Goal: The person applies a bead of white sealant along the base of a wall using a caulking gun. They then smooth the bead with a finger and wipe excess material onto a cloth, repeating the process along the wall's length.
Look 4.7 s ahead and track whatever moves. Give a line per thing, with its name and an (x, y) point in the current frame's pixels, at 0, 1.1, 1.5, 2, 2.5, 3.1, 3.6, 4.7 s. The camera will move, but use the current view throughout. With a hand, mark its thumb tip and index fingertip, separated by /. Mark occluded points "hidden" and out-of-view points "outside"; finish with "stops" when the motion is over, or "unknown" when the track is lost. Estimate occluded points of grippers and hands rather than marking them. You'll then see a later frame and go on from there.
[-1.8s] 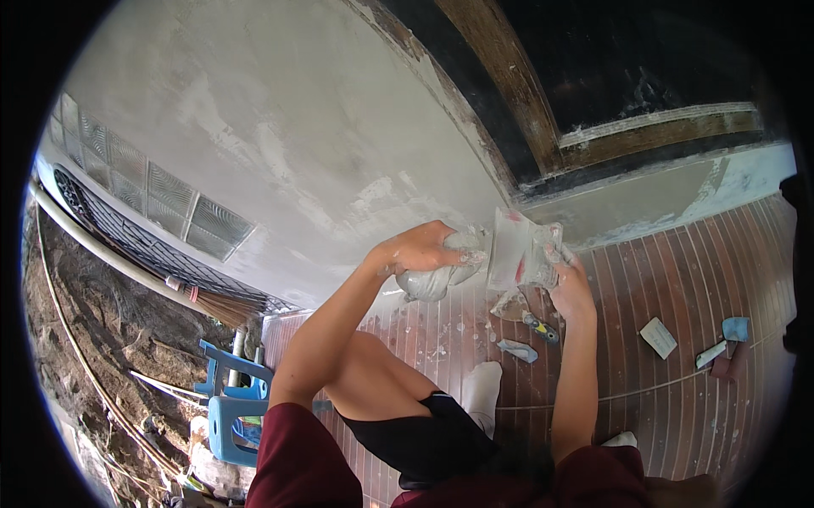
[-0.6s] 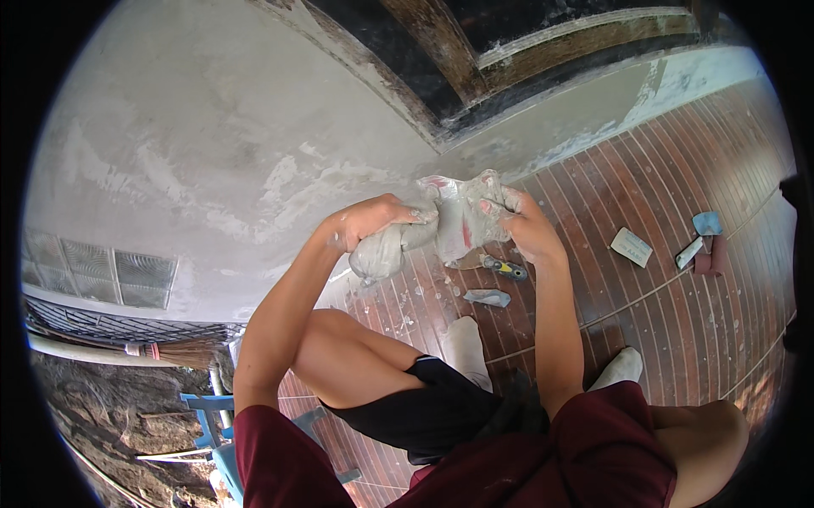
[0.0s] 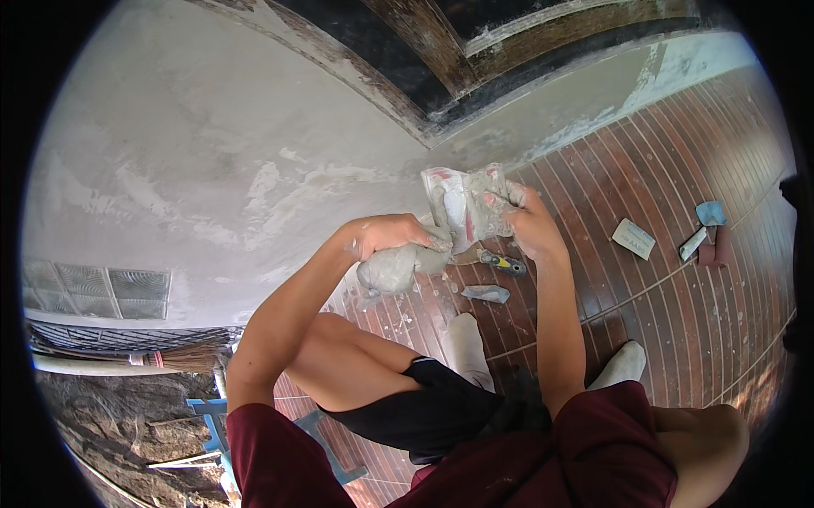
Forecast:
plastic bag of grey putty: (394, 267) (398, 265) (447, 263) (448, 271) stops
putty-smeared white and red plastic sheet: (467, 207) (500, 218) (532, 220) (519, 218) (495, 203) (497, 194) (501, 195) (508, 197)
left hand: (434, 248)/(432, 262) (421, 266)/(406, 245) (459, 276)/(444, 249) (449, 263)/(452, 229) (402, 257)/(452, 232) (408, 241)/(459, 206) (423, 251)/(475, 219) (452, 227)/(475, 198)
right hand: (486, 200)/(475, 189) (521, 206)/(513, 199) (547, 221)/(540, 213) (539, 218)/(533, 209) (523, 203)/(515, 189) (527, 189)/(517, 177) (529, 192)/(518, 180) (533, 194)/(523, 182)

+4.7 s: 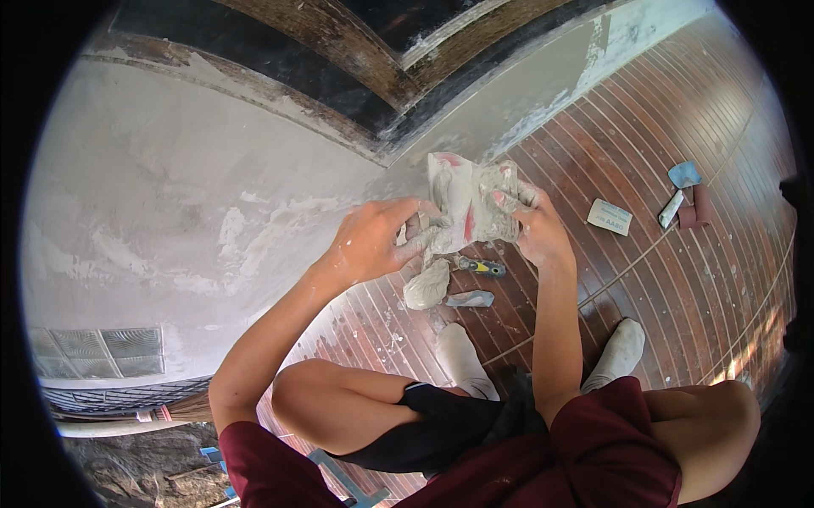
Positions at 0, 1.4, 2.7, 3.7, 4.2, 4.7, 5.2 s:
putty-smeared white and red plastic sheet: (471, 202) (483, 188) (485, 186) (488, 189) stops
left hand: (419, 242)/(436, 210) (450, 247)/(460, 189) (463, 217)/(466, 190) (461, 201)/(466, 184) (451, 188)/(458, 178) (452, 189)/(459, 184) (444, 186)/(450, 179)

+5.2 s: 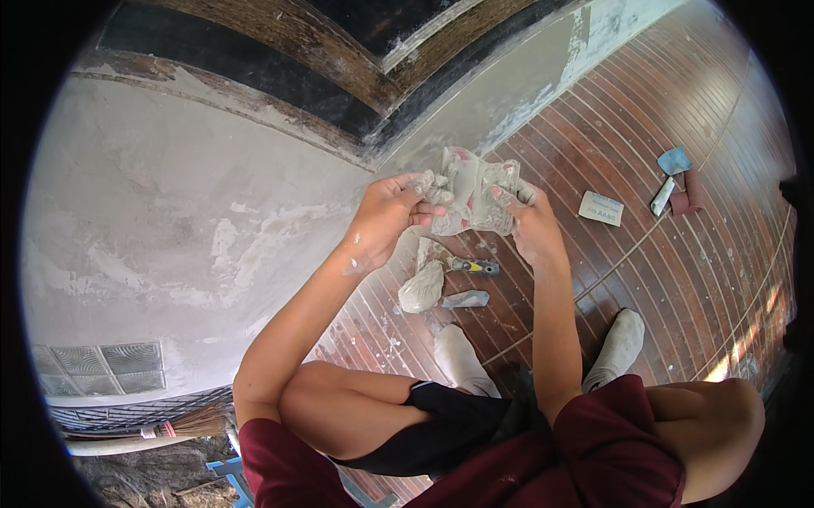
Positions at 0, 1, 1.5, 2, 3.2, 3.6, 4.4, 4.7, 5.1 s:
putty-smeared white and red plastic sheet: (474, 193) (524, 202) (582, 230) (589, 222) (499, 189) (497, 191) (482, 202) (480, 203) (473, 207)
left hand: (430, 187)/(436, 179) (574, 160)/(580, 161) (726, 450)/(734, 439) (719, 190)/(721, 181) (418, 224)/(465, 175) (421, 231)/(469, 179) (409, 216)/(455, 165) (400, 215)/(442, 157) (405, 213)/(445, 156)
right hand: (493, 189)/(484, 179) (542, 197)/(533, 187) (591, 241)/(588, 229) (600, 229)/(598, 214) (533, 181)/(517, 165) (528, 183)/(513, 167) (512, 194)/(498, 176) (507, 195)/(494, 178) (501, 198)/(487, 182)

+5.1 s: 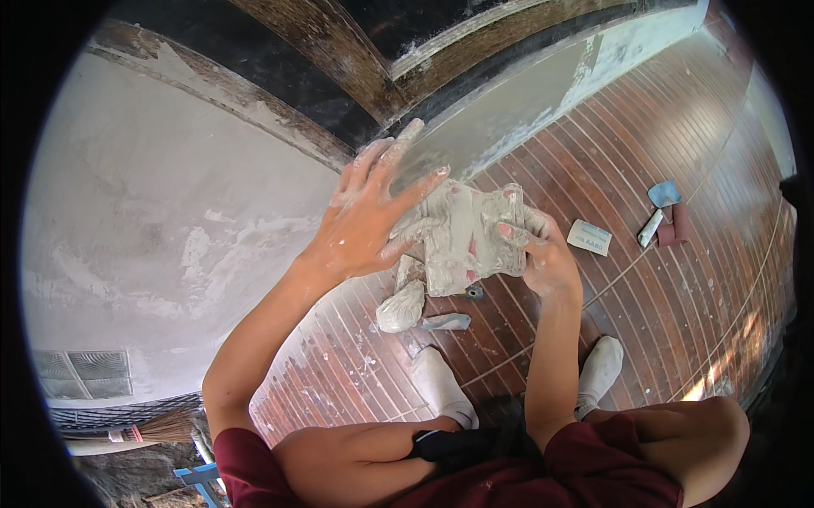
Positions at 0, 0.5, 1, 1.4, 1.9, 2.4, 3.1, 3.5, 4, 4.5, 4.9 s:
left hand: (398, 235)/(448, 178) (395, 252)/(438, 191) (403, 258)/(453, 207) (389, 239)/(444, 185) (411, 258)/(455, 220) (399, 247)/(450, 208) (426, 267)/(462, 217) (401, 262)/(449, 211) (402, 289)/(446, 235) (399, 273)/(442, 211) (395, 274)/(435, 219)

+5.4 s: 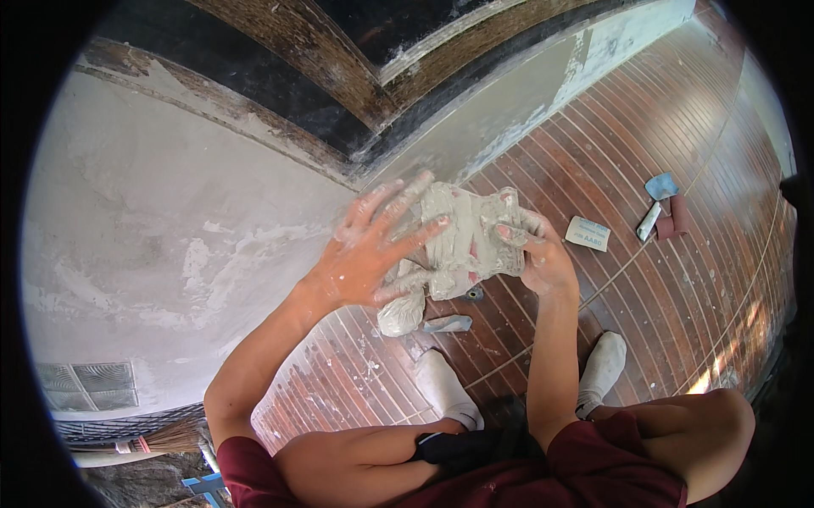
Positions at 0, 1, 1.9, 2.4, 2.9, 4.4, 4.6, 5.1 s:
left hand: (410, 291)/(445, 230) (405, 319)/(441, 261) (389, 310)/(440, 253) (400, 306)/(449, 258) (412, 324)/(458, 282) (418, 302)/(446, 267) (421, 306)/(444, 274) (418, 297)/(439, 258)

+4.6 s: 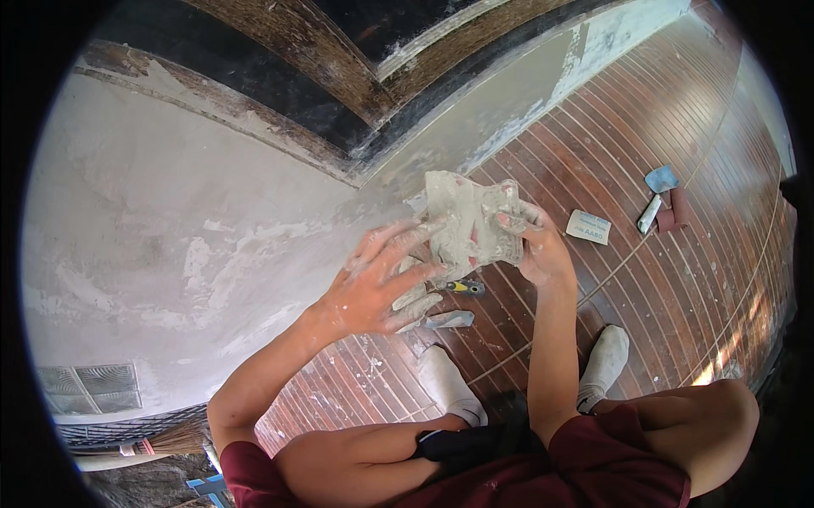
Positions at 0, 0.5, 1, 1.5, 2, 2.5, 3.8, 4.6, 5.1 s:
putty-smeared white and red plastic sheet: (472, 225) (476, 221) (488, 211) (486, 216) (484, 218) (500, 206) hidden (604, 221) (538, 181)
left hand: (422, 301)/(444, 268) (419, 291)/(439, 252) (421, 282)/(456, 249) (441, 283)/(459, 261) (438, 280)/(450, 259) (460, 248)/(486, 214) (763, 409)/(767, 392) (759, 240)/(774, 223) (461, 285)/(503, 232)
right hand: (501, 218)/(489, 203) (503, 215)/(490, 199) (519, 207)/(506, 193) (515, 211)/(502, 197) (513, 213)/(500, 199) (529, 201)/(514, 188) unknown

